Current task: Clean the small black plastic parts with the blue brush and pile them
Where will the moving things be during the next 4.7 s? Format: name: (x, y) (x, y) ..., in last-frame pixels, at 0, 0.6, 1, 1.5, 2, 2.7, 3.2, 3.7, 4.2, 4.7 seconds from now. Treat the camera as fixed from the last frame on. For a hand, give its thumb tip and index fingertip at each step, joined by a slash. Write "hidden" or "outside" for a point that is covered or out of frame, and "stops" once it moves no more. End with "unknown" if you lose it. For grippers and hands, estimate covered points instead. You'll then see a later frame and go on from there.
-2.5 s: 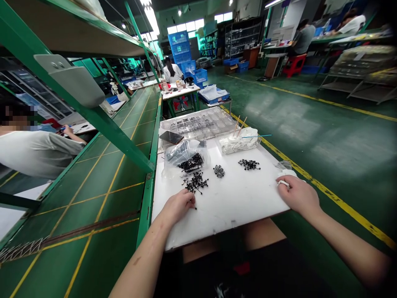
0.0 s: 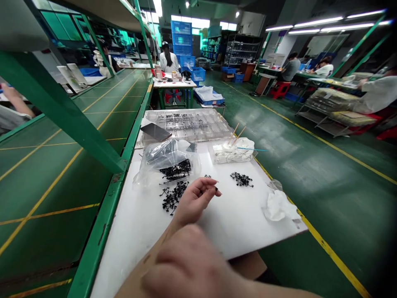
thin blue brush: (251, 149) (251, 149) (251, 149) (251, 149) (251, 149) (250, 148) (265, 138) (238, 163) (238, 166) (236, 167)
small black plastic stem part: (216, 189) (208, 182) (210, 181) (210, 183) (204, 178) (203, 178) stops
left hand: (217, 188)/(216, 185) (208, 180)/(204, 173) (209, 179)/(214, 184) (212, 184)/(209, 190) (204, 178)/(205, 183) stops

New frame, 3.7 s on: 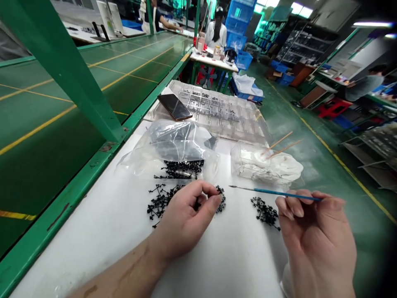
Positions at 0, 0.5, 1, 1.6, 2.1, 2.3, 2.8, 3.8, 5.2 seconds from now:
thin blue brush: (276, 193) (272, 197) (267, 196) (267, 196) (267, 196) (266, 195) (271, 196) (300, 178) (289, 179)
small black plastic stem part: (220, 193) (222, 196) (222, 196) (223, 197) (223, 197) (223, 197) (222, 195) (213, 183) (234, 208)
left hand: (218, 196)/(216, 202) (220, 200)/(220, 205) (221, 200)/(220, 206) (221, 202)/(220, 208) (221, 202)/(219, 209) (221, 203)/(220, 209) (219, 200)/(219, 205) (214, 187)/(210, 191) (231, 214)/(230, 221)
right hand: (332, 196)/(316, 199) (324, 195)/(308, 199) (314, 194)/(303, 196) (313, 195)/(302, 197) (312, 194)/(300, 199) (311, 193)/(300, 198) (317, 194)/(306, 200) (325, 189)/(332, 191) (243, 213)/(244, 207)

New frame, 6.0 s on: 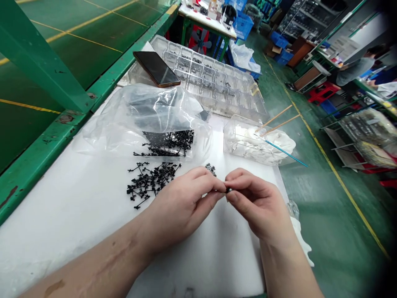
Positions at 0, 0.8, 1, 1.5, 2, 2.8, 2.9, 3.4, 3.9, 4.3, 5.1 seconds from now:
thin blue brush: (285, 152) (285, 152) (285, 152) (285, 152) (285, 152) (285, 151) (286, 151) (290, 150) (303, 150) (292, 163) (270, 173)
small black plastic stem part: (226, 190) (216, 197) (224, 190) (226, 196) (224, 192) (220, 191) (222, 190) (222, 187) (221, 185) (211, 172) (215, 173)
left hand: (218, 192)/(226, 198) (227, 196)/(219, 192) (224, 193)/(219, 195) (223, 196)/(223, 202) (221, 193)/(220, 202) (225, 188)/(215, 195) (225, 189)/(216, 195) (220, 187)/(214, 196) (218, 183)/(214, 192) (210, 172)/(209, 181) (213, 175)/(213, 180)
right hand: (226, 194)/(225, 189) (211, 205)/(216, 207) (213, 200)/(219, 206) (214, 203)/(218, 210) (210, 206)/(223, 214) (308, 159)/(301, 167) (310, 158)/(302, 165) (323, 156)/(313, 162) (331, 161)/(325, 163) (336, 168)/(320, 167) (325, 170)/(309, 172)

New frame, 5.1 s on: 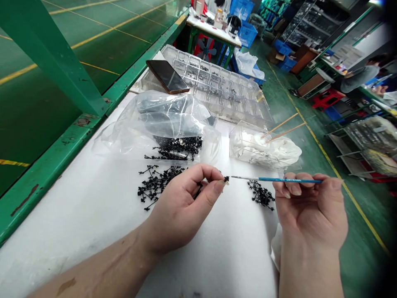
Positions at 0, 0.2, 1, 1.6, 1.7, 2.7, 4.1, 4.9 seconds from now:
thin blue brush: (278, 180) (277, 180) (275, 181) (300, 159) (297, 159) (295, 161) stops
small black plastic stem part: (226, 179) (227, 179) (226, 180) (222, 178) (223, 178) (223, 177) (237, 194) (236, 199)
left hand: (224, 181)/(223, 185) (224, 181)/(223, 186) (223, 181)/(224, 186) (225, 177)/(217, 183) (224, 176)/(217, 183) (223, 178)/(220, 183) (232, 195)/(235, 202) (228, 195)/(227, 199)
right hand: (334, 179)/(317, 180) (334, 179)/(316, 180) (330, 179)/(313, 181) (337, 166)/(320, 174) (332, 165)/(316, 173) (223, 193)/(222, 193) (238, 198)/(240, 190) (236, 205)/(241, 202)

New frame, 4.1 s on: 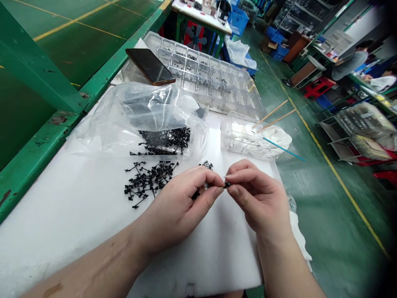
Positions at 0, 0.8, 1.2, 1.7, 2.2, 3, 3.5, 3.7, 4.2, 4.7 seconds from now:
small black plastic stem part: (225, 185) (225, 190) (235, 181) (264, 168) (205, 187) (216, 179) (213, 181) (214, 180) (226, 193) (222, 188)
left hand: (219, 186)/(223, 193) (216, 187)/(216, 191) (206, 172)/(206, 167) (222, 177)/(218, 175) (216, 172)/(217, 174) (223, 180)/(216, 185) (216, 177)/(214, 183) (215, 183)/(213, 188) (216, 197)/(220, 202) (221, 189)/(218, 193)
right hand: (226, 189)/(227, 181) (224, 196)/(229, 193) (251, 186)/(252, 187) (257, 173)/(252, 165) (210, 189)/(208, 187) (216, 190)/(217, 192) (209, 199)/(216, 198) (221, 196)/(224, 193) (222, 204)/(227, 194) (246, 182)/(248, 176)

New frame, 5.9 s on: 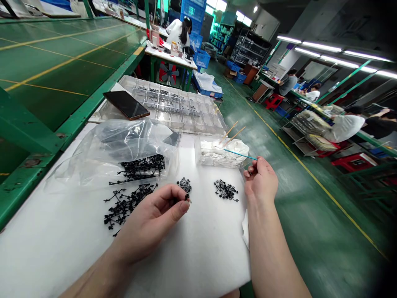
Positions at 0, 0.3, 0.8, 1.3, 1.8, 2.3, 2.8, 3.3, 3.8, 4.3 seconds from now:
thin blue brush: (240, 154) (246, 155) (231, 169) (226, 175) (221, 177) (222, 176) (241, 156) (226, 162) stops
small black plastic stem part: (187, 197) (185, 196) (180, 186) (181, 189) (181, 189) (180, 187) (180, 187) (178, 183) (181, 187) (190, 194)
left hand: (189, 200)/(186, 207) (189, 198)/(185, 204) (181, 192)/(179, 195) (182, 195)/(180, 197) (183, 195)/(180, 196) (182, 193)/(180, 196) (183, 190)/(179, 194) (181, 187)/(178, 191) (183, 191)/(182, 194) (191, 198)/(189, 203)
right hand: (260, 154)/(259, 159) (265, 155)/(263, 160) (260, 166)/(257, 165) (255, 169)/(253, 167) (251, 169)/(250, 167) (255, 167)/(253, 166) (260, 156)/(260, 164) (194, 198)/(195, 200) (195, 201)/(195, 204) (208, 203)/(209, 196)

